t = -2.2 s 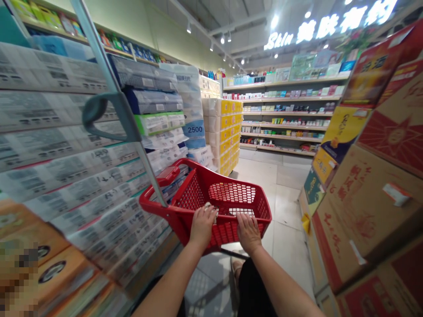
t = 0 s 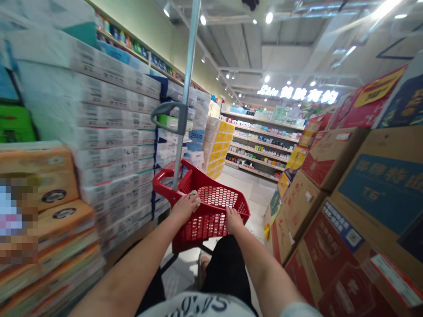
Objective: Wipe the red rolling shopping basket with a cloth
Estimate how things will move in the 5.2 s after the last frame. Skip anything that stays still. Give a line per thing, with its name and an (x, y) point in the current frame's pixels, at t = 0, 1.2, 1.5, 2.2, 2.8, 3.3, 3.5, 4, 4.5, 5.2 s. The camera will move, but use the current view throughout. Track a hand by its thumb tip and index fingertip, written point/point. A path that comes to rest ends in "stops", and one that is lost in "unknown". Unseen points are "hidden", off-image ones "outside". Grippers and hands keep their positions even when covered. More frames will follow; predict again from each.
beige cleaning cloth: (195, 197) (191, 208) (194, 208) (195, 211) (209, 209) (208, 210) (218, 212) (212, 212) (210, 212) (215, 213)
left hand: (191, 205)/(201, 203) (187, 208)/(194, 204) (190, 207)/(198, 202) (190, 215)/(187, 213) (196, 211)/(196, 209) (198, 209)/(198, 207) (198, 209)/(198, 208) (199, 208)/(199, 208) stops
right hand: (228, 222)/(226, 207) (224, 229)/(222, 211) (222, 223)/(222, 210) (200, 218)/(198, 206) (212, 214)/(208, 206) (216, 216)/(210, 208) (221, 214)/(216, 209) (217, 219)/(211, 206) (218, 217)/(212, 207) (217, 213)/(212, 210)

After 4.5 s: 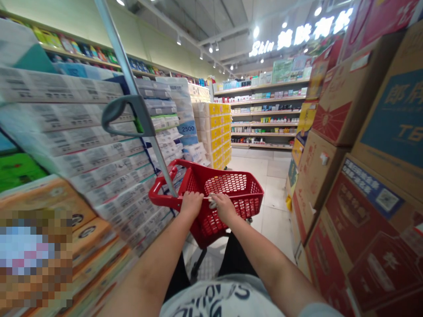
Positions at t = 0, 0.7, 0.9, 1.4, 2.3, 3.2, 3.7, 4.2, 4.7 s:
red rolling shopping basket: (210, 195) (210, 195) (211, 194) (214, 196) (213, 194) (207, 194) (212, 189) (209, 185) (204, 188)
beige cleaning cloth: (212, 202) (218, 201) (211, 202) (227, 203) (212, 202) (220, 204) (222, 200) (219, 197) (216, 201)
left hand: (201, 199)/(201, 200) (201, 199)/(202, 200) (201, 199)/(201, 201) (202, 200)/(202, 201) (202, 199)/(202, 201) (194, 207)/(201, 195) (198, 199)/(203, 188) (201, 197)/(205, 187) (199, 204)/(205, 195)
right hand: (222, 204)/(214, 197) (220, 201)/(215, 199) (217, 202)/(213, 199) (227, 201)/(223, 199) (219, 204)/(214, 201) (228, 205)/(222, 200) (229, 204)/(223, 194) (226, 205)/(221, 196) (216, 203)/(216, 200)

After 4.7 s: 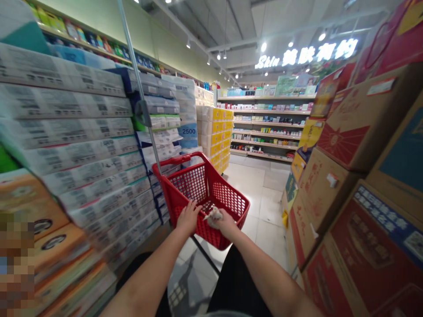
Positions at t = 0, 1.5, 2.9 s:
red rolling shopping basket: (201, 198) (195, 202) (195, 205)
beige cleaning cloth: (213, 215) (202, 225) (210, 235)
left hand: (194, 216)/(201, 206) (189, 222)/(195, 210) (186, 231)/(193, 210)
right hand: (213, 218)/(213, 213) (205, 233)/(200, 223) (207, 234)/(209, 232)

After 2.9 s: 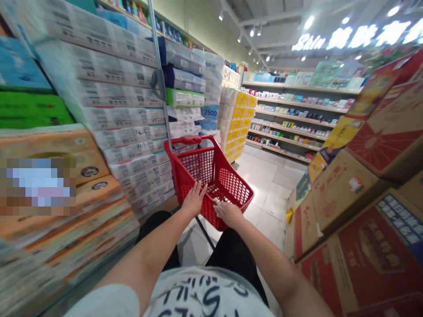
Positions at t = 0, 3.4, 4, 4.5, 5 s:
red rolling shopping basket: (208, 180) (226, 181) (228, 180) (227, 178) (225, 181)
beige cleaning cloth: (218, 209) (206, 201) (206, 202) (212, 200) (205, 208)
left hand: (198, 201)/(205, 185) (203, 194)/(202, 192) (203, 197)/(203, 190) (194, 191)/(195, 185) (192, 192)/(192, 185)
right hand: (216, 207)/(217, 206) (208, 208)/(210, 205) (209, 207)/(209, 202) (215, 207)/(212, 202) (211, 212)/(210, 206)

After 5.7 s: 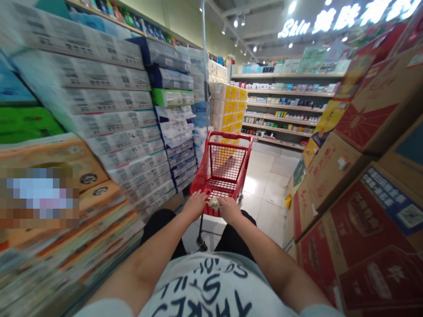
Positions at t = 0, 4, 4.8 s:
red rolling shopping basket: (222, 172) (206, 176) (213, 174)
beige cleaning cloth: (214, 203) (198, 203) (194, 202)
left hand: (206, 201)/(209, 197) (186, 203)/(191, 202) (187, 198)/(190, 198)
right hand: (219, 205)/(217, 200) (201, 209)/(197, 204) (202, 210)/(195, 200)

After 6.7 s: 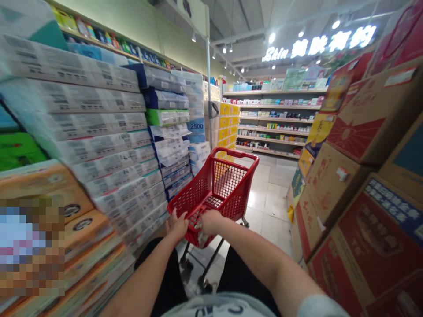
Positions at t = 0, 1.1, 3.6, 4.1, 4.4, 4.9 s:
red rolling shopping basket: (213, 194) (215, 199) (214, 204) (211, 197) (215, 196) (222, 200)
beige cleaning cloth: (201, 229) hidden (209, 216) (208, 210) (207, 215) (200, 222)
left hand: (184, 221)/(186, 214) (183, 221)/(186, 215) (188, 203)/(188, 186) (199, 221)/(197, 213) (199, 222)/(202, 221) (197, 228)/(201, 231)
right hand: (201, 234)/(204, 230) (212, 230)/(210, 225) (215, 214)/(210, 207) (209, 219)/(202, 213) (211, 217)/(207, 217) (200, 219)/(205, 223)

